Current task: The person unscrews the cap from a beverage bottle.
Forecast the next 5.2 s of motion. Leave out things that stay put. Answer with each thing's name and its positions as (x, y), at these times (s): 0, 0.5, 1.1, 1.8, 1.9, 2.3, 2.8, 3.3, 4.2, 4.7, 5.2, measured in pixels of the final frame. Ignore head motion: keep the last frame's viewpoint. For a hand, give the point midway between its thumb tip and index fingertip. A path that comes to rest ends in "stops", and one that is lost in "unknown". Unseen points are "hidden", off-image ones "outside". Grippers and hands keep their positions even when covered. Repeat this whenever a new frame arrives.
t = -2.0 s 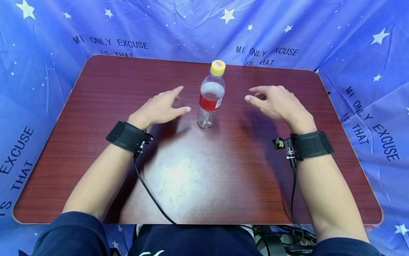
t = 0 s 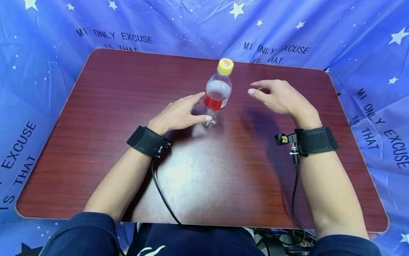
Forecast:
clear plastic bottle with red label: (217, 97) (217, 97) (217, 98) (217, 97) (218, 97) (217, 95) (213, 94) stops
yellow bottle cap: (226, 65) (226, 65) (226, 66) (229, 66) (229, 66) (231, 64) (229, 62) (231, 64) (236, 66) (239, 70) (242, 72)
left hand: (213, 104) (217, 104) (220, 105) (220, 110) (221, 110) (219, 109) (214, 109) (210, 106) (209, 105) stops
right hand: (254, 87) (253, 88) (251, 89) (253, 87) (253, 87) (255, 85) (254, 82) (255, 80) (258, 72) (259, 73) (260, 68)

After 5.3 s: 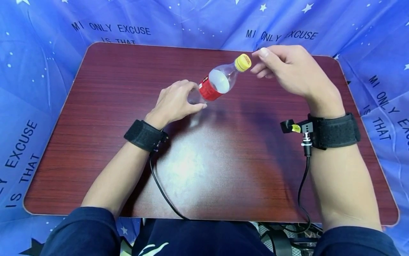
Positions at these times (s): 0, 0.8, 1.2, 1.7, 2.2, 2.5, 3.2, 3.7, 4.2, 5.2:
yellow bottle cap: (243, 63) (250, 66) (249, 68) (250, 65) (250, 67) (251, 66) (251, 66) (249, 64) stops
right hand: (262, 57) (253, 63) (252, 66) (251, 65) (251, 65) (252, 65) (254, 54) (252, 58) (251, 58) (252, 61)

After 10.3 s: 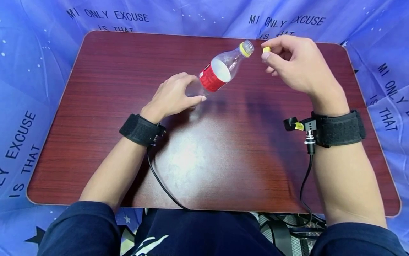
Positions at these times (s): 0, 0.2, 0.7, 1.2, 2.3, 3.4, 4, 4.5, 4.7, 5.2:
clear plastic bottle with red label: (215, 74) (216, 74) (215, 74) (219, 73) (216, 70) (210, 71) (210, 71) (208, 70) stops
yellow bottle cap: (267, 51) (266, 54) (268, 62) (268, 70) (267, 77) (266, 87) (266, 90) (265, 93) (264, 95) (263, 98)
right hand: (269, 51) (269, 55) (270, 62) (271, 69) (270, 77) (270, 88) (270, 92) (269, 95) (269, 97) (268, 98)

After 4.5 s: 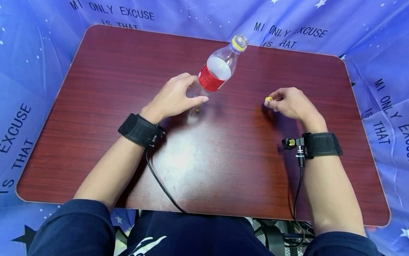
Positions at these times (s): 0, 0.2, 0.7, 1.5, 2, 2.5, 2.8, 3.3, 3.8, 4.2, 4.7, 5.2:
clear plastic bottle with red label: (215, 74) (213, 74) (212, 73) (211, 71) (209, 71) (209, 71) (214, 72) (218, 72) (225, 71) (228, 68) (233, 66) (229, 68)
left hand: (209, 92) (209, 92) (207, 92) (207, 92) (207, 91) (208, 91) (213, 90) (219, 90) (225, 89) (228, 87) stops
right hand: (272, 102) (271, 103) (270, 104) (269, 104) (269, 103) (273, 98) (272, 92) (266, 88) (255, 78) (255, 60) (250, 54) (243, 60)

